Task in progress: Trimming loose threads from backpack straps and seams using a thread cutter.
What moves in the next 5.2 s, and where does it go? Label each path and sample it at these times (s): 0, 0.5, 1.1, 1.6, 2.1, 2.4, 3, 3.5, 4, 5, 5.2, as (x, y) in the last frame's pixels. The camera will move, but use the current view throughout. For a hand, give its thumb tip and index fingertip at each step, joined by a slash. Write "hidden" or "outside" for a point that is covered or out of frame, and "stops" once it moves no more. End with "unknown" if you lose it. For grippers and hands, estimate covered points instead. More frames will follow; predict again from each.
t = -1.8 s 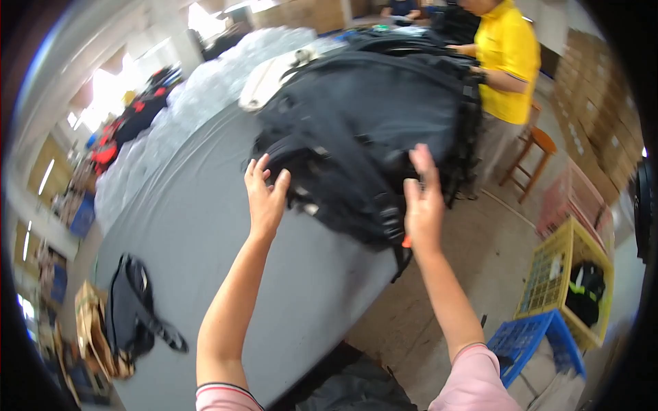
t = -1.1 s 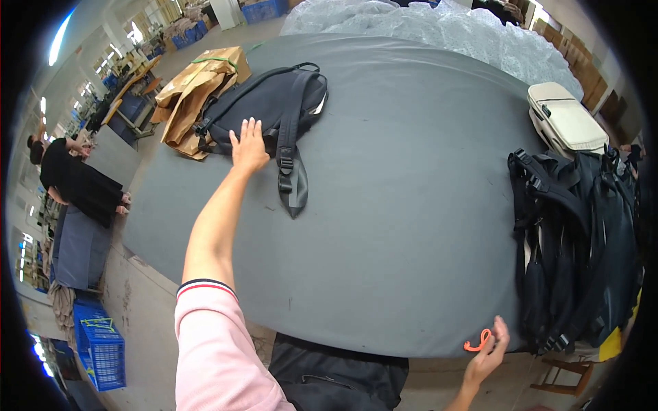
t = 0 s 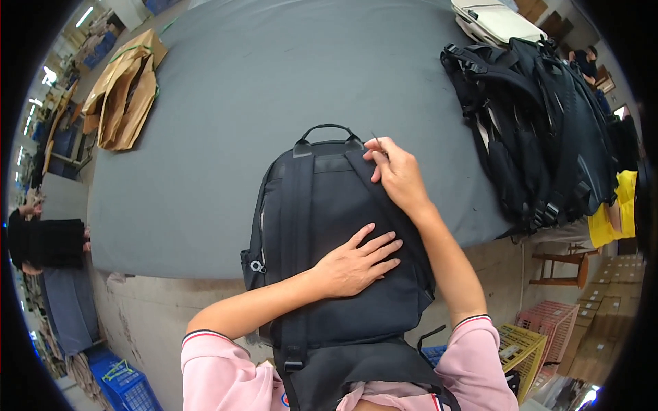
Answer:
black backpack: (337, 241) (345, 209) (344, 193) (338, 180) (332, 174) (331, 175) (329, 174) (329, 171) (329, 183) (316, 178) (317, 173)
thread cutter with orange cord: (379, 147) (390, 163) (387, 166) (363, 133) (353, 145) (352, 143) (354, 140) (360, 141) stops
left hand: (382, 277)/(397, 261) (334, 138)/(332, 138) (340, 130)/(340, 130) (328, 134)/(333, 123) (327, 132)/(332, 124) (327, 132)/(333, 124) (328, 131)/(332, 123) (328, 127)/(329, 122) (327, 137)/(335, 129) (338, 124)/(336, 128) (335, 121)/(335, 125)
right hand: (375, 150)/(369, 146) (377, 162)/(370, 160) (374, 163)/(368, 162) (354, 138)/(359, 127) (353, 153)/(354, 139) (352, 150)/(354, 138) (355, 145)/(355, 134) (357, 145)/(358, 135) (351, 143)/(349, 136) (362, 145)/(362, 128) (361, 146)/(360, 131)

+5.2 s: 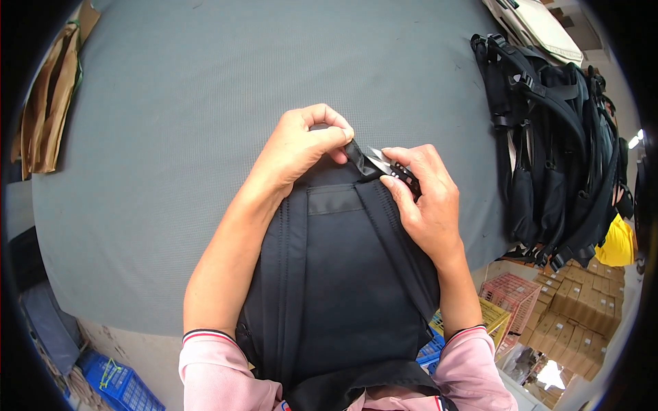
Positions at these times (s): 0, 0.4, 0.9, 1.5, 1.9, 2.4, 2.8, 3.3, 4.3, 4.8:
black backpack: (344, 267) (344, 267) (342, 267) (343, 268) (343, 269) (333, 265) (336, 266) (328, 272) stops
thread cutter with orange cord: (394, 169) (383, 168) (388, 155) (383, 159) (378, 158) (370, 127) (346, 124) (347, 157) (338, 158) (329, 154)
left hand: (350, 130)/(347, 135) (342, 135)/(341, 136) (347, 131)/(336, 131) (344, 123)/(341, 123) (344, 118)/(341, 122) (276, 106)/(293, 101) (294, 165)/(292, 127) (300, 163)/(294, 127) (291, 163)/(290, 127) (294, 162)/(289, 126)
right hand: (388, 177)/(391, 155) (382, 179)/(385, 158) (381, 165)/(382, 143) (386, 166)/(384, 151) (392, 165)/(382, 147) (354, 136)/(353, 110) (334, 136)/(333, 128) (349, 166)/(349, 144) (346, 167)/(343, 150) (344, 160)/(331, 148)

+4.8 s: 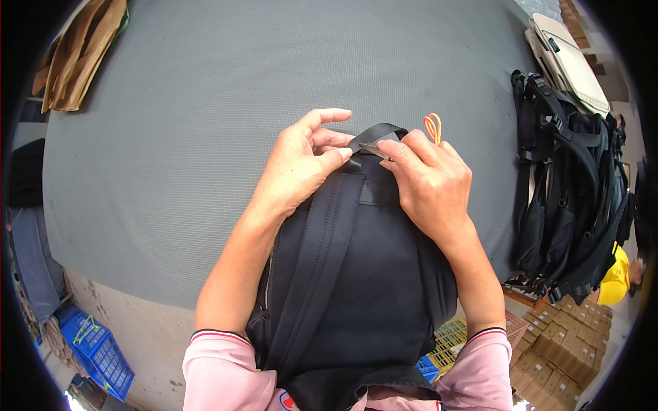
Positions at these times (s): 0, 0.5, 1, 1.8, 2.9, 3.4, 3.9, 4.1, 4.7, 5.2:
black backpack: (356, 265) (354, 266) (370, 262) (369, 254) (358, 270) (356, 270) (358, 270) (357, 269) (365, 274) (361, 258)
thread cutter with orange cord: (382, 152) (391, 148) (385, 148) (393, 146) (392, 141) (400, 137) (402, 132) (395, 143) (408, 138) (378, 141)
left hand: (347, 152)/(346, 117) (349, 154)/(347, 118) (343, 161)/(344, 123) (342, 156)/(346, 117) (343, 154)/(352, 113) (342, 153)/(351, 113) (344, 153)/(353, 113) (344, 154)/(353, 116) (378, 158)/(349, 131) (354, 152)/(348, 139)
right hand: (393, 161)/(387, 146) (405, 150)/(399, 138) (393, 151)/(383, 136) (398, 151)/(391, 139) (401, 143)/(394, 130) (409, 143)/(405, 128) (411, 140)/(406, 127) (404, 147)/(400, 134) (396, 135)/(391, 119) (395, 140)/(384, 133)

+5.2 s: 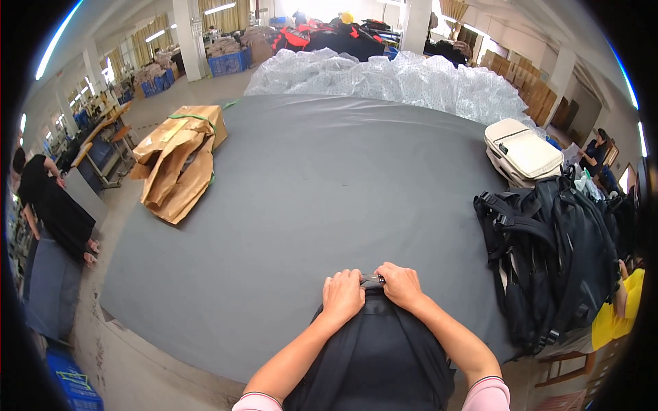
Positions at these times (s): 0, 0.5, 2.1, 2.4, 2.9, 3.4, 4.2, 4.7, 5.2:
black backpack: (372, 354) (382, 367) (376, 357) (375, 356) (375, 357) (380, 356) (385, 358) (386, 365) (379, 378)
thread cutter with orange cord: (376, 281) (381, 282) (387, 296) (388, 298) (391, 293) (428, 285) (418, 333) (425, 342) (420, 342)
left hand: (362, 288)/(357, 281) (367, 293)/(363, 286) (369, 300)/(371, 274) (369, 300)/(369, 275) (369, 299)/(367, 276) (370, 289)/(370, 292) (395, 323)/(397, 296) (401, 340)/(398, 307) (400, 352)/(399, 319)
right hand: (387, 278)/(379, 275) (393, 280)/(393, 279) (392, 299)/(392, 291) (394, 300)/(394, 292) (391, 297)/(395, 289) (416, 288)/(426, 281) (406, 335)/(416, 314) (411, 341)/(423, 334) (404, 344)/(408, 344)

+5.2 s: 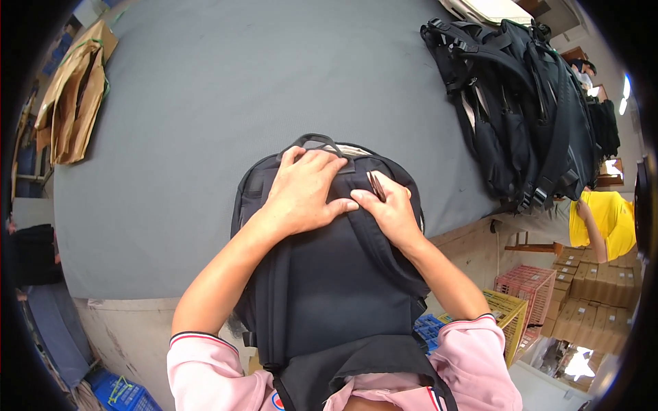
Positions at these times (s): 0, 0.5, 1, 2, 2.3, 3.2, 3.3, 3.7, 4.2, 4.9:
black backpack: (329, 247) (325, 256) (326, 253) (327, 251) (329, 249) (329, 235) (329, 235) (328, 237) (321, 240) (311, 243)
thread cutter with orange cord: (376, 187) (403, 198) (372, 188) (391, 187) (379, 190) (442, 178) (431, 167) (360, 149) (353, 158) (302, 162)
left hand: (352, 205)/(341, 159) (356, 197)/(343, 178) (352, 196)/(346, 176) (354, 194)/(347, 178) (352, 195)/(347, 176) (330, 172)/(312, 131) (301, 168)/(281, 131) (276, 181)/(253, 160) (278, 198)/(258, 176) (277, 222)/(261, 213)
right hand: (355, 192)/(360, 191) (393, 210)/(405, 186) (383, 195)/(381, 180) (389, 194)/(394, 184) (384, 197)/(390, 185) (407, 151)/(411, 156) (413, 154)/(415, 158) (363, 147)/(360, 140) (324, 153)/(314, 151) (296, 161)/(284, 158)

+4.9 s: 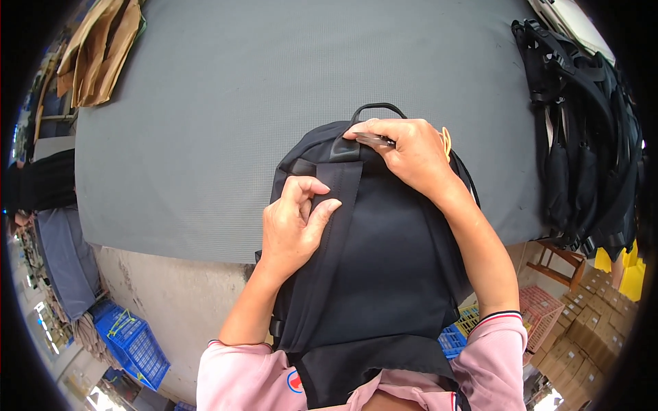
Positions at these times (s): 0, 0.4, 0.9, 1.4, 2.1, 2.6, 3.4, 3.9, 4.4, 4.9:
black backpack: (368, 234) (381, 229) (398, 226) (393, 219) (379, 234) (379, 250) (379, 318) (376, 295) (388, 275) (386, 266)
thread cutter with orange cord: (376, 140) (495, 182) (543, 177) (502, 151) (485, 147) (522, 218) (406, 173) (376, 201) (420, 264) (412, 285)
left hand: (334, 203)/(318, 189) (269, 268)/(256, 201) (323, 68)/(316, 55) (315, 73)/(306, 61) (311, 77)/(308, 63) (299, 57)/(296, 45) (293, 253)/(320, 224) (344, 287)/(333, 257) (353, 303)/(350, 273) (355, 302)/(348, 274)
right hand: (369, 137)/(356, 130) (475, 168)/(483, 172) (520, 164)/(504, 140) (475, 142)/(478, 152) (464, 139)/(463, 144) (505, 186)/(515, 177) (355, 185)/(352, 153) (339, 217)/(337, 190) (388, 261)/(379, 250) (397, 287)/(413, 272)

